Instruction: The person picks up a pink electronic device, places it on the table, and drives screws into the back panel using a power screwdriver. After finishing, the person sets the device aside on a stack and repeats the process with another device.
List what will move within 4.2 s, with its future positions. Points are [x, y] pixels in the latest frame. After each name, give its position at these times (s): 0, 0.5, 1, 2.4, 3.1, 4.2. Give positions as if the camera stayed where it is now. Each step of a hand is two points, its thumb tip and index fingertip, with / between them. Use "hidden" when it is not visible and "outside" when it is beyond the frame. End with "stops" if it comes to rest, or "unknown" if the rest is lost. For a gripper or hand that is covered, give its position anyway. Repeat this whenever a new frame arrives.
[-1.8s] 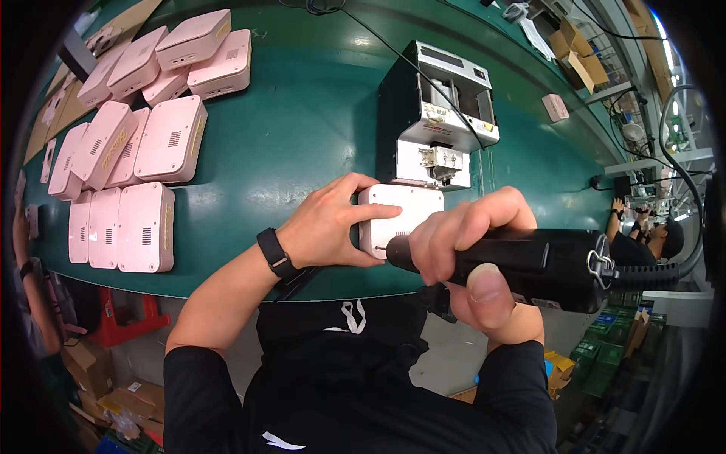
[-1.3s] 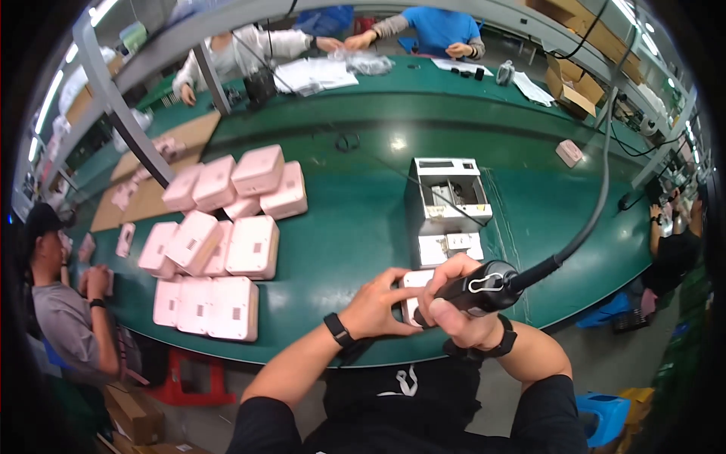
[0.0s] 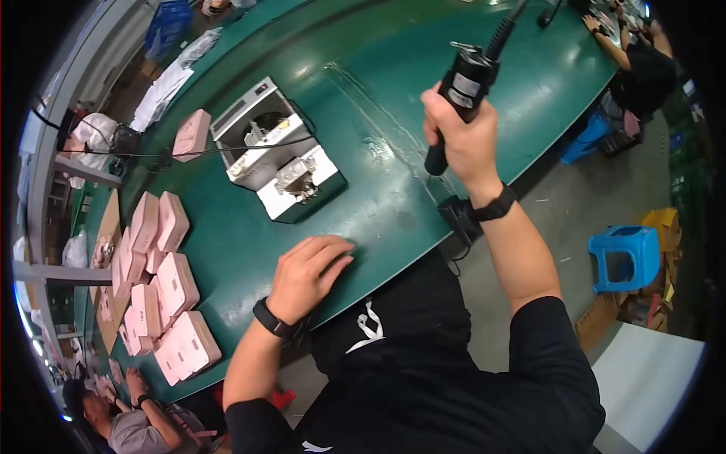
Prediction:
black power screwdriver: [458, 104] [487, 133] [492, 136] [500, 158] [273, 128] [317, 149]
pink electronic device: [195, 343] [195, 343] [195, 343] [205, 326] [331, 254] [326, 251]
left hand: [347, 255]/[344, 244] [376, 253]/[378, 248] [346, 202]/[349, 192] [226, 348]/[197, 331] [329, 296]/[317, 248] [327, 290]/[312, 242]
right hand: [431, 98]/[435, 106] [465, 119]/[464, 126] [467, 121]/[469, 128] [509, 128]/[500, 118] [238, 112]/[250, 117] [287, 143]/[300, 146]

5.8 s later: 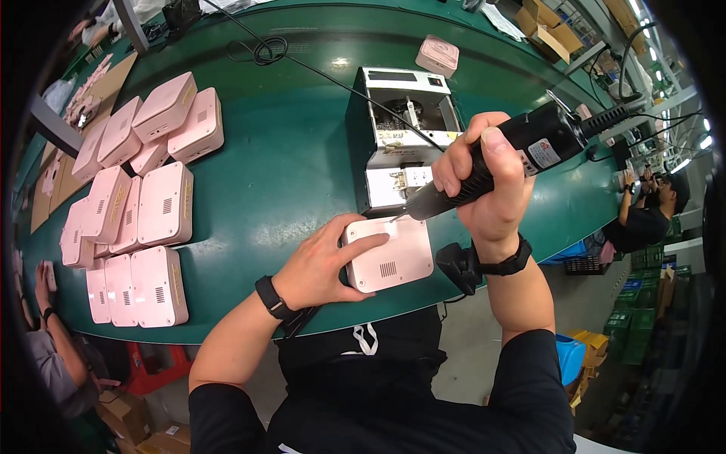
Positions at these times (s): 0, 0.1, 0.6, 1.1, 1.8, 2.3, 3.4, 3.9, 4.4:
black power screwdriver: hidden hidden [492, 167] [543, 165] [505, 181] [491, 183] [529, 242] [528, 231] [526, 176]
pink electronic device: [388, 253] [388, 254] [392, 253] [426, 253] [420, 253] [420, 253] [395, 252] [395, 249] [389, 254]
left hand: [365, 289]/[386, 238] [366, 289]/[387, 238] [364, 290]/[388, 237] [391, 287]/[415, 236] [393, 287]/[421, 234] [389, 285]/[419, 237] [360, 283]/[382, 232] stops

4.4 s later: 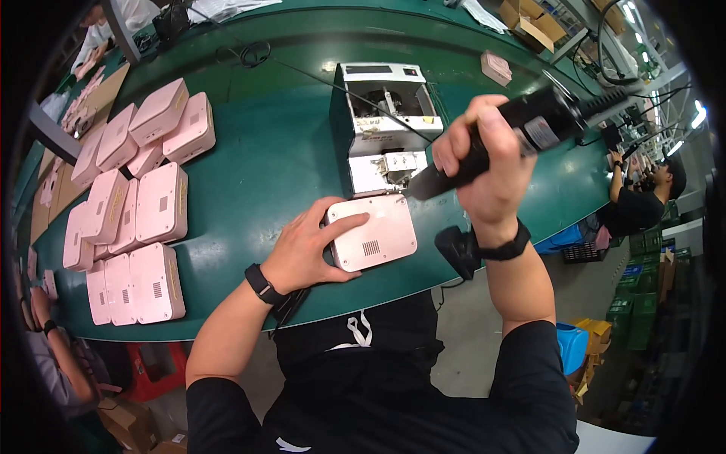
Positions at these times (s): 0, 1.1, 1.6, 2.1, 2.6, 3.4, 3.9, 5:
black power screwdriver: [497, 144] [500, 208] [484, 168] [406, 262] [385, 263] [516, 210] [523, 218] [517, 218]
pink electronic device: [371, 233] [371, 231] [367, 231] [367, 232] [364, 232] [258, 131] [312, 41] [312, 41]
pink electronic device: hidden hidden hidden hidden hidden [50, 320] [50, 320] [402, 243]
left hand: [351, 271]/[365, 217] [349, 271]/[368, 218] [352, 268]/[366, 218] [357, 267]/[370, 219] [354, 268]/[367, 219] [223, 146]/[261, 152] [281, 240]/[262, 203] [361, 281]/[385, 227]
right hand: [488, 113]/[473, 113] [492, 204]/[474, 183] [496, 132]/[469, 132] [391, 295]/[397, 233] [377, 297]/[388, 242] [509, 192]/[513, 186] [521, 197]/[522, 192] [496, 210]/[504, 196]

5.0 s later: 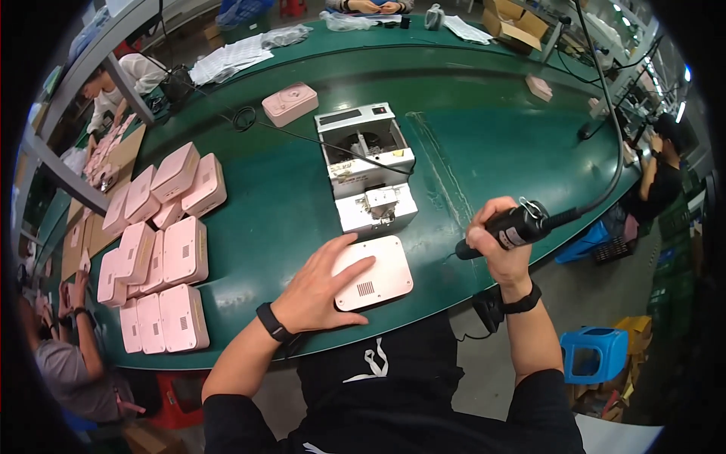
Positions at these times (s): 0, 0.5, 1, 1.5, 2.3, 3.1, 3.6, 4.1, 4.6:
black power screwdriver: [501, 232] [430, 141] [431, 167] [461, 179] [432, 151] [403, 177] [415, 177] [417, 159] [330, 204]
pink electronic device: [371, 272] [345, 271] [324, 265] [312, 287] [340, 272] [335, 266] [339, 271] [330, 272] [320, 272]
left hand: [363, 311]/[376, 259] [351, 315]/[358, 264] [344, 314]/[350, 261] [367, 313]/[368, 256] [354, 315]/[359, 262] [354, 314]/[358, 262] [353, 314]/[359, 261] [354, 312]/[364, 263] [354, 314]/[367, 267]
right hand: [478, 227]/[485, 212] [400, 116]/[405, 123] [404, 153]/[408, 157] [453, 155]/[453, 151] [403, 130]/[405, 134] [368, 175]/[374, 169] [385, 163]/[389, 160] [390, 135]/[391, 138] [293, 219]/[312, 198]

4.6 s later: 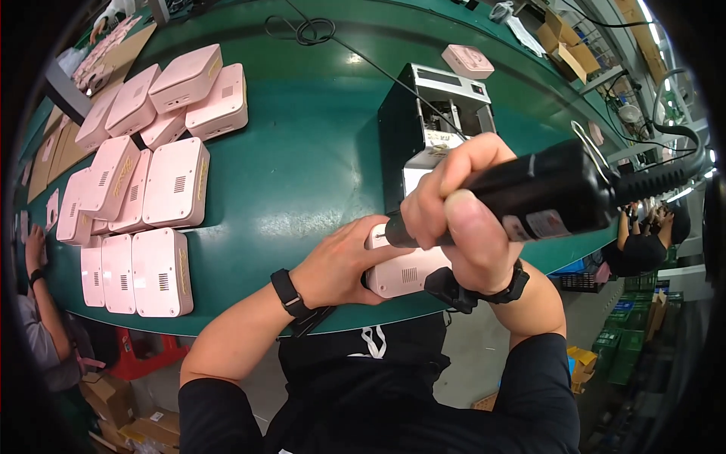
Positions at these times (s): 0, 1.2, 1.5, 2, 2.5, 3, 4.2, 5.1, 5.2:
black power screwdriver: [505, 202] [572, 219] [571, 261] [555, 260] [566, 172] [554, 286] [557, 217] [460, 317] [459, 320]
left hand: [377, 294]/[412, 249] [373, 284]/[405, 236] stops
right hand: [452, 203]/[456, 175] [563, 189]/[549, 186] [568, 248]/[555, 233] [546, 251]/[534, 236] [558, 141]/[546, 141] [566, 290]/[543, 257] [580, 189]/[553, 177] [470, 378]/[472, 299] [470, 373]/[470, 296]

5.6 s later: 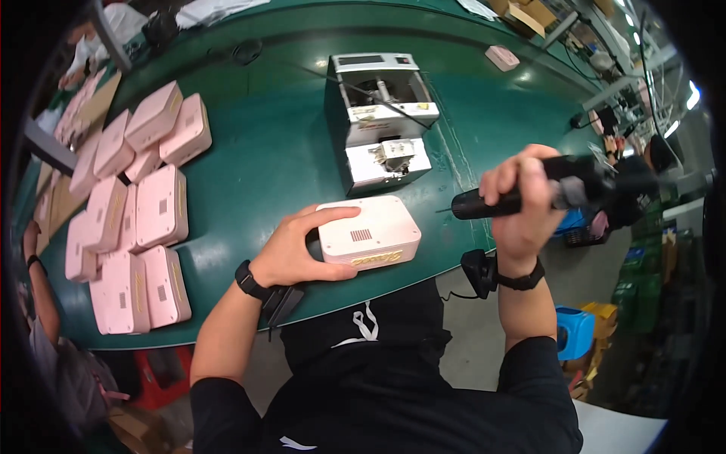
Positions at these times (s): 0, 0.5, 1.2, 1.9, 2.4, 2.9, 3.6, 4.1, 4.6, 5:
black power screwdriver: [533, 190] [535, 216] [536, 228] [527, 205] [545, 189] [479, 94] [495, 141] [504, 125] [483, 117] [454, 125]
pink electronic device: [368, 233] [340, 211] [333, 39] stops
pink electronic device: [123, 293] [123, 293] [123, 293] [252, 263] [383, 233] [377, 228] stops
left hand: [345, 272]/[357, 213] [248, 238]/[294, 219] [252, 216]/[223, 180] [254, 298]/[234, 251] [359, 274]/[379, 221] [357, 272]/[371, 217] stops
right hand: [536, 163]/[525, 156] [541, 199]/[538, 196] [544, 211]/[539, 208] [529, 185]/[530, 180] [540, 162]/[538, 158] [451, 72]/[450, 73] [471, 124]/[471, 123] [467, 102]/[469, 103] [454, 91]/[451, 92] [426, 107]/[425, 111]

